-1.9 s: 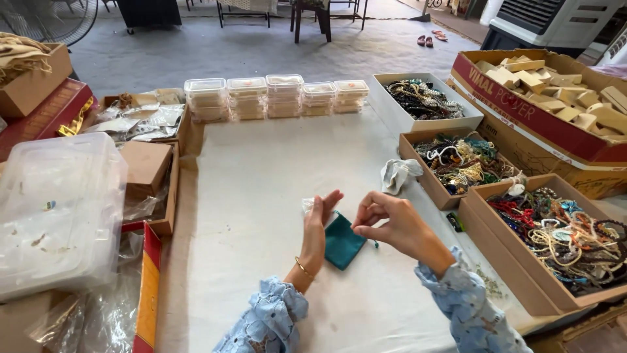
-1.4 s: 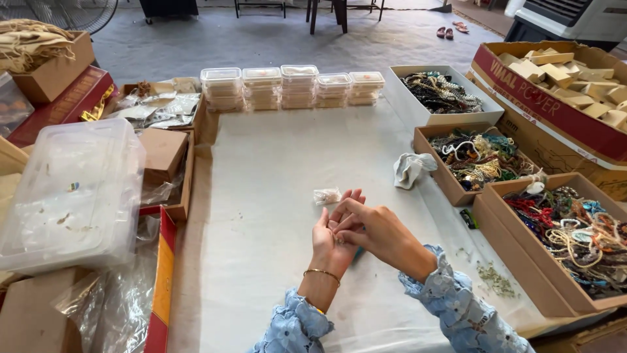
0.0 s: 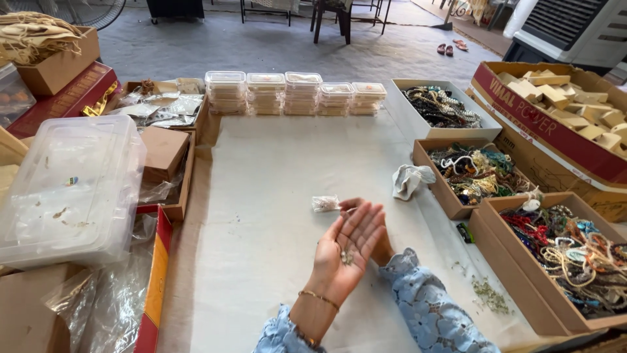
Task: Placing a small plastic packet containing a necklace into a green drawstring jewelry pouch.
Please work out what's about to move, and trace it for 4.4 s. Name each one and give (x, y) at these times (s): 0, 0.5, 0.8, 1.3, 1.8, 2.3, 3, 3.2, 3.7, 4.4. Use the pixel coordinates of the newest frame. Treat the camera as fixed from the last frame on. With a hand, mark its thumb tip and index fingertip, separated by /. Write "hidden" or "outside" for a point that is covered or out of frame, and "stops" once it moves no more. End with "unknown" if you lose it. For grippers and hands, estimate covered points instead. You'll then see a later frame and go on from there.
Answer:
teal green drawstring pouch: (339, 244) (339, 244) (339, 244) (339, 244) (339, 244) (346, 237) (335, 218) (333, 210) (321, 192) (325, 186)
pinch of tiny pale beads: (346, 257) (363, 296) hidden hidden hidden hidden hidden hidden hidden hidden
left hand: (339, 216)/(369, 204) (362, 242)/(404, 231) (414, 263)/(481, 272) (435, 224)/(515, 259) (318, 181)/(338, 195) (343, 219)/(339, 204) (339, 200)/(337, 195) (338, 193)/(335, 181) (327, 169)/(325, 163) (333, 169)/(332, 164)
right hand: (356, 201)/(356, 193) (332, 226)/(330, 218) (331, 225)/(328, 219) (335, 218)/(331, 212) (352, 215)/(350, 207) (350, 214)/(353, 210) (351, 208)/(356, 200) (352, 197)/(355, 189) (345, 182)/(344, 174) (337, 181)/(335, 176)

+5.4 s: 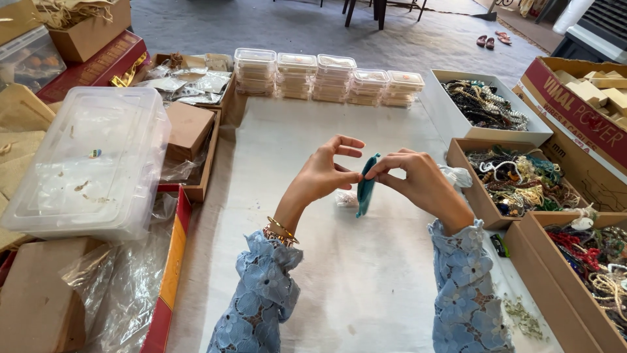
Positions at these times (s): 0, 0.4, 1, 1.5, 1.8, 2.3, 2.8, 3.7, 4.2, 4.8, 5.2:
teal green drawstring pouch: (365, 187) (363, 187) (361, 191) (361, 195) (360, 197) (363, 190) (367, 185) (334, 187) (339, 187) (347, 191) (350, 195)
small clear plastic necklace packet: (347, 198) (347, 198) (347, 198) (347, 198) (347, 198) (347, 198) (347, 198) (347, 198) (364, 194) (398, 163) (383, 172)
left hand: (362, 179)/(360, 145) (349, 180)/(348, 148) (354, 179)/(352, 149) (351, 181)/(350, 151) (350, 181)/(349, 152) (358, 162)/(350, 144) (392, 216)/(365, 157) (345, 193)/(325, 174) (349, 194)/(331, 174) (354, 205)/(334, 177) (357, 210)/(339, 177)
right hand: (375, 180)/(367, 173) (384, 183)/(378, 178) (372, 194)/(369, 187) (371, 201)/(363, 193) (368, 205)/(363, 194) (368, 194)/(362, 186) (375, 187)/(365, 180) (356, 193)/(350, 184) (358, 202)/(358, 197) (376, 174)/(377, 163) (366, 182)/(367, 170)

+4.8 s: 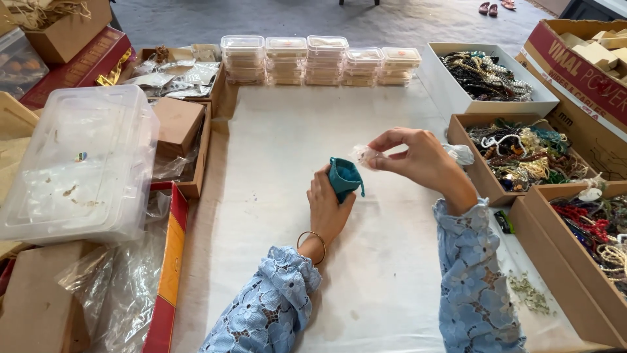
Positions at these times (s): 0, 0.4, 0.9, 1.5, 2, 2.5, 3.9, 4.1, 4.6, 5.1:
small clear plastic necklace packet: (365, 157) (359, 165) (365, 173) (362, 172) (328, 180) (310, 192) (345, 191) (348, 192) (349, 174) (352, 184)
left hand: (353, 193)/(330, 166) (356, 198)/(335, 166) (356, 199)/(337, 167) (364, 199)/(339, 170) (365, 201)/(341, 167) (366, 201)/(342, 168) (370, 198)/(337, 162) (371, 197)/(336, 162) (369, 192)/(335, 161) (367, 197)/(331, 157)
right hand: (371, 160)/(372, 149) (362, 169)/(362, 156) (362, 175)/(361, 161) (361, 174)/(360, 166) (357, 183)/(354, 174) (361, 186)/(358, 171) (364, 179)/(356, 171) (367, 179)/(356, 169) (375, 168)/(363, 146) (366, 178)/(363, 170)

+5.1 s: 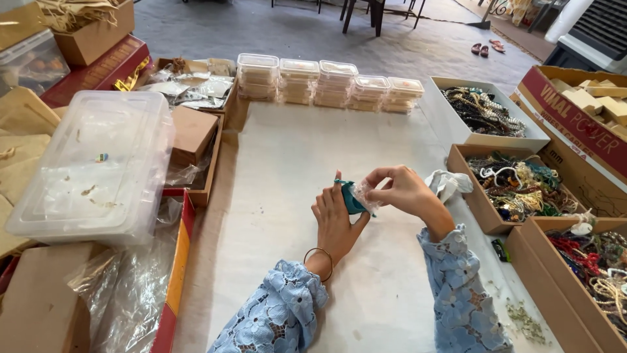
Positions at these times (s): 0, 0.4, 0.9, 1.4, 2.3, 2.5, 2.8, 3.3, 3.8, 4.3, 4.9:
teal green drawstring pouch: (352, 199) (353, 199) (356, 199) (357, 200) (352, 202) (358, 188) (378, 176) (370, 184) (369, 173) (376, 174) (377, 176)
small clear plastic necklace packet: (365, 195) (368, 192) (366, 192) (364, 193) (358, 199) (361, 194) (365, 185) (373, 169) (382, 151) (379, 156) hidden
left hand: (368, 214)/(336, 173) (371, 212)/(340, 175) (372, 215)/(343, 177) (380, 217)/(344, 178) (371, 214)/(343, 183) (374, 209)/(344, 165) (385, 173)/(390, 148) (370, 162)/(372, 157) (361, 140)/(360, 140) (369, 148)/(364, 146) (368, 151)/(360, 142)
right hand: (369, 195)/(366, 187) (372, 191)/(370, 184) (370, 193)/(368, 185) (363, 193)/(364, 188) (355, 198)/(354, 194) (366, 183)/(363, 174) (383, 176)/(384, 163) (380, 172)/(386, 166) (380, 170)/(391, 147) (385, 173)/(389, 155) (384, 171)/(389, 159)

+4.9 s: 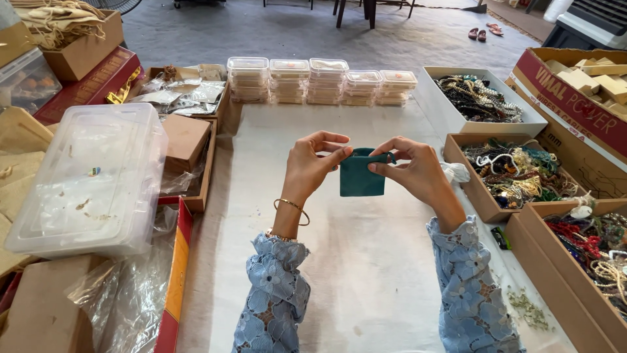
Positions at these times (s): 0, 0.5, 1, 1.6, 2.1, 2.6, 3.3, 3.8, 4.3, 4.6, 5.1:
teal green drawstring pouch: (362, 174) (360, 175) (366, 146) (369, 140) (373, 149) (372, 144) (368, 146) (365, 148) stops
left hand: (352, 150)/(345, 141) (351, 150)/(345, 141) (339, 126)/(334, 118) (342, 127)/(346, 129) (350, 132)/(353, 134) (348, 132)/(350, 138) stops
right hand: (370, 169)/(373, 157) (371, 168)/(370, 157) (375, 150)/(377, 146) (389, 144)/(381, 137) (382, 157)/(377, 149) (385, 141)/(384, 132) (380, 141)/(391, 128) (378, 150)/(380, 135) (377, 154)/(376, 140) stops

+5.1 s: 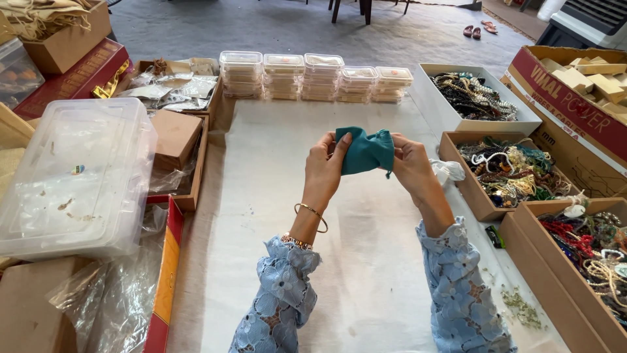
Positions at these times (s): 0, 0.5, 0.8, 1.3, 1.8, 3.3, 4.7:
teal green drawstring pouch: (365, 152) (369, 151) (363, 154) (366, 143) (367, 144) (363, 138) (364, 147)
left hand: (350, 133)/(349, 139) (350, 131)/(349, 140) (351, 133)/(348, 136) (355, 138)/(353, 139) (355, 137)/(349, 134) (360, 139)/(343, 132) (371, 155)/(363, 153)
right hand: (374, 151)/(372, 139) (380, 159)/(377, 146) (371, 167)/(369, 149) (384, 142)/(383, 137) (384, 149)/(381, 137) (374, 156)/(374, 147) (374, 147)/(381, 138)

